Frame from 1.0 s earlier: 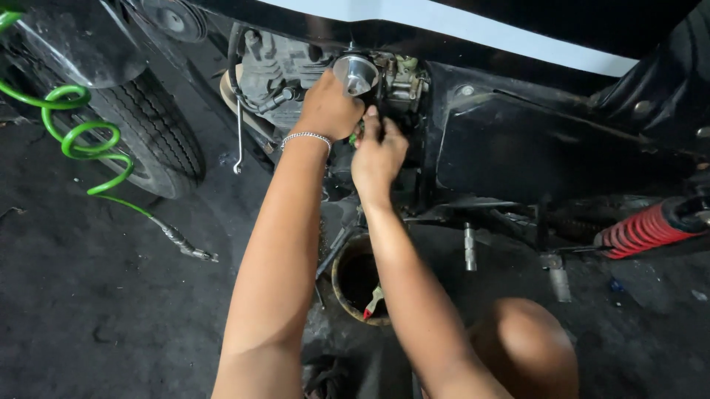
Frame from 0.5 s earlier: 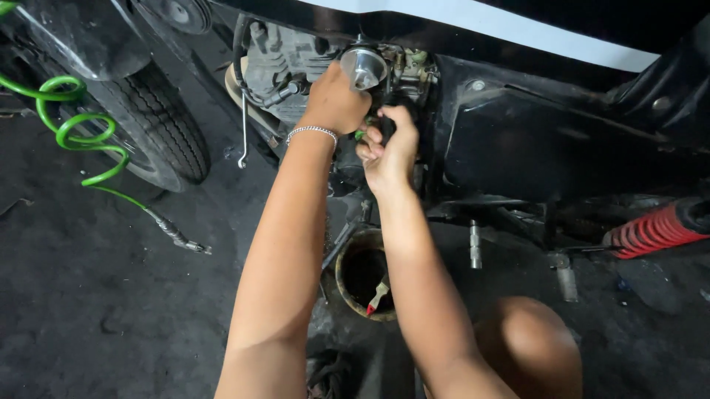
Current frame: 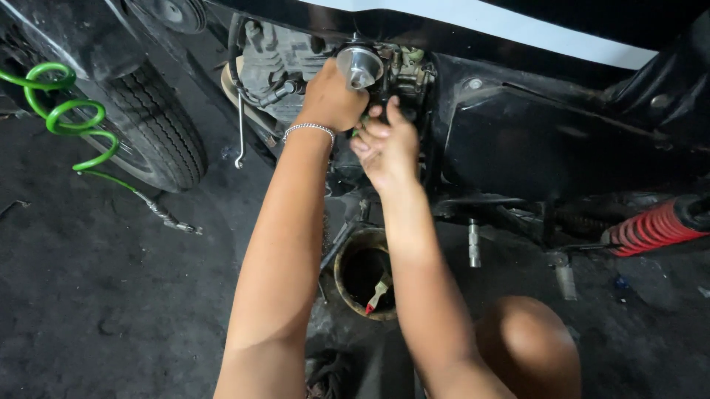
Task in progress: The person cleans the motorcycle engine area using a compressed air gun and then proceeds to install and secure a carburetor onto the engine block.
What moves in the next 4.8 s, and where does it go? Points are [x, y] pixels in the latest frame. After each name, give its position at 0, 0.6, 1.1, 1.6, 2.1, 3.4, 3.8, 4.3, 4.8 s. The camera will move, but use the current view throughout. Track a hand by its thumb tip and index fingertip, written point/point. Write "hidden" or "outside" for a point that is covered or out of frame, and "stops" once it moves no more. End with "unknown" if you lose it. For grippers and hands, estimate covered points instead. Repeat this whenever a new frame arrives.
right hand: [393, 97]/[377, 114] [374, 99]/[364, 111] [381, 102]/[376, 106] [394, 98]/[380, 114] [374, 97]/[362, 110] [390, 104]/[382, 113] [377, 104]/[369, 114] [387, 91]/[380, 111] [332, 303]/[336, 294]

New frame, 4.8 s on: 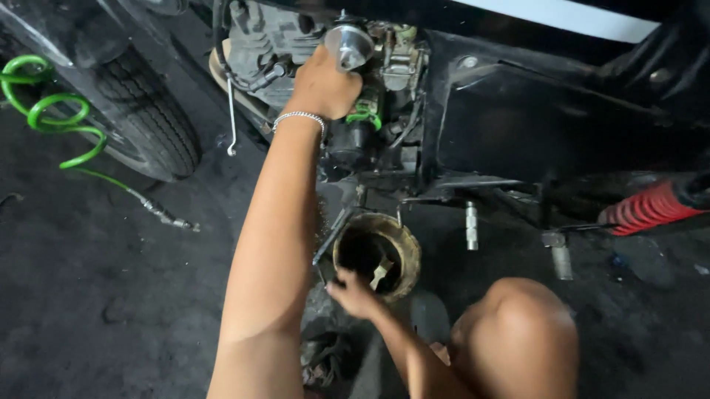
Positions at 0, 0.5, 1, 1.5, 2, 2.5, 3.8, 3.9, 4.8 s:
black-handled screwdriver: hidden hidden hidden hidden hidden hidden [366, 349] [363, 354] [374, 94]
left hand: [343, 77]/[346, 50] [346, 81]/[346, 50] [348, 74]/[350, 48] [345, 75]/[354, 61] [354, 74]/[351, 40] [351, 85]/[351, 74] [286, 280]/[291, 280] [283, 278]/[289, 276] [338, 86]/[350, 81]
right hand: [329, 287]/[333, 278] [330, 244]/[336, 246] [376, 74]/[433, 59] [390, 68]/[433, 57] [391, 68]/[435, 56] [347, 264]/[344, 260] [367, 353]/[366, 342] [361, 359]/[361, 348] [373, 109]/[379, 114]

